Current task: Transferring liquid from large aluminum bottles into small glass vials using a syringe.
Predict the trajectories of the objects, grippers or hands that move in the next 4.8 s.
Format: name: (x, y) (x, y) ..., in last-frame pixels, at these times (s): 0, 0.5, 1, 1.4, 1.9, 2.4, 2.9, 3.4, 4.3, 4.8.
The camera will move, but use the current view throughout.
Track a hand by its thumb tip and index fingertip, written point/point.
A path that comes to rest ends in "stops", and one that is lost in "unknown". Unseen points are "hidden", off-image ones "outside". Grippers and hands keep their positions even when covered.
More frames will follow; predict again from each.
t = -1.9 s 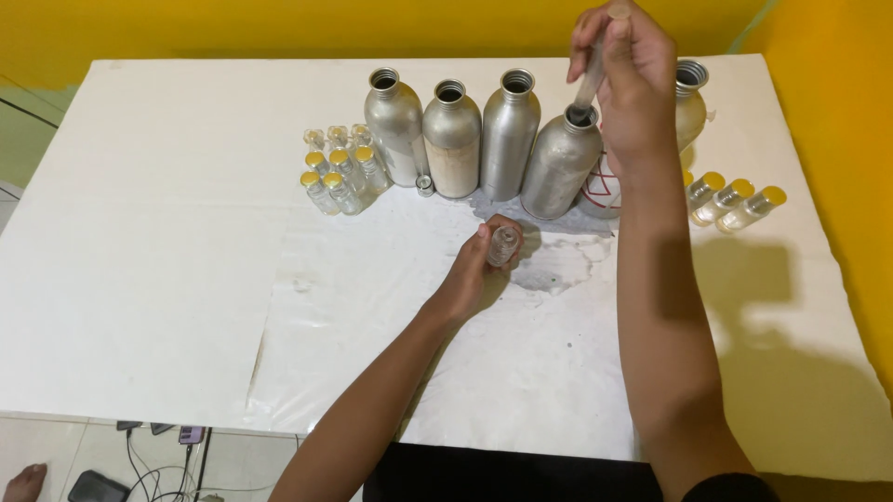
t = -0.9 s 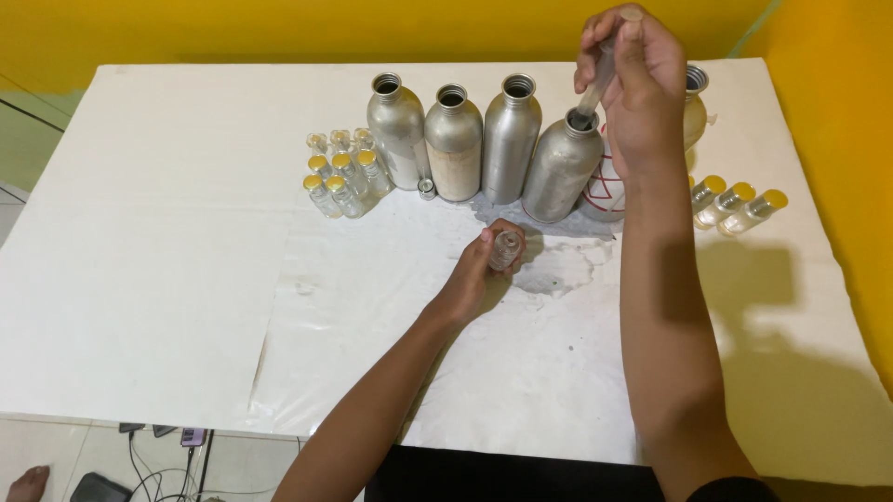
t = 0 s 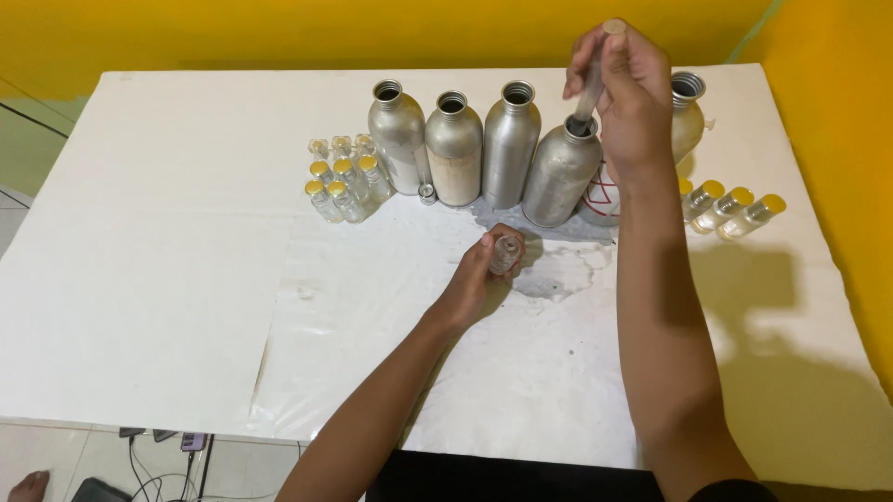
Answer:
clear plastic syringe: (594, 81) (607, 73) (677, 56) (776, 61) (665, 209) (662, 224) (645, 231) (641, 234) (645, 239) (654, 232)
small uncapped glass vial: (505, 254) (506, 255) (505, 254) (516, 260) (524, 265) (523, 274) (529, 272) (532, 276) stops
left hand: (486, 233)/(524, 252) (488, 232)/(527, 253) (490, 234)/(524, 254) (513, 251)/(534, 256) (521, 255)/(542, 264) (539, 277)/(544, 269) (541, 292)/(535, 260) (547, 295)/(537, 262) (552, 293)/(540, 263) (547, 277)/(552, 270)
right hand: (612, 35)/(584, 57) (633, 26)/(596, 44) (759, 25)/outside outside/(820, 5) (755, 186)/(673, 225) (742, 205)/(665, 244) (718, 210)/(653, 248) (713, 212)/(653, 250) (709, 213)/(660, 249) (719, 211)/(670, 248)

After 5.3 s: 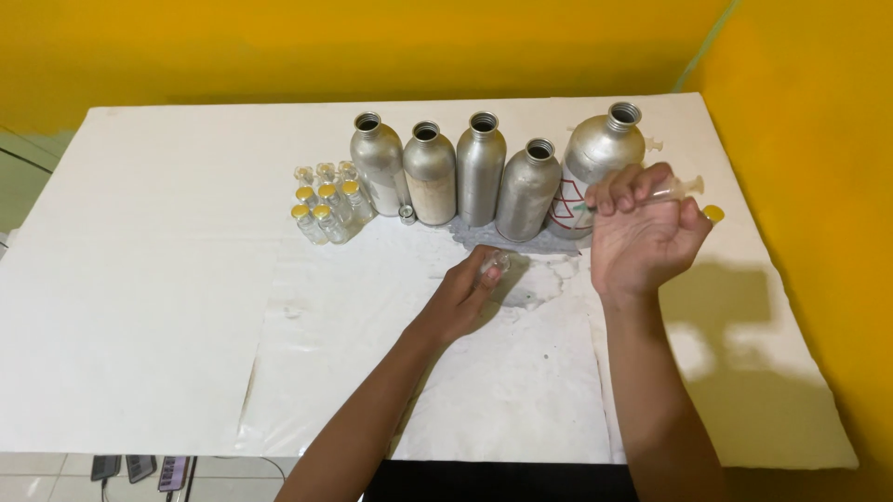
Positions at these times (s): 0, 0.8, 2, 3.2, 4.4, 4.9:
clear plastic syringe: (647, 197) (573, 108) (550, 113) (544, 118) (547, 105) (539, 110)
right hand: (706, 195)/(649, 200) (593, 93)/(563, 107) (558, 91)/(537, 89) (551, 87)/(529, 103) (554, 71)/(537, 91) (550, 75)/(531, 101)

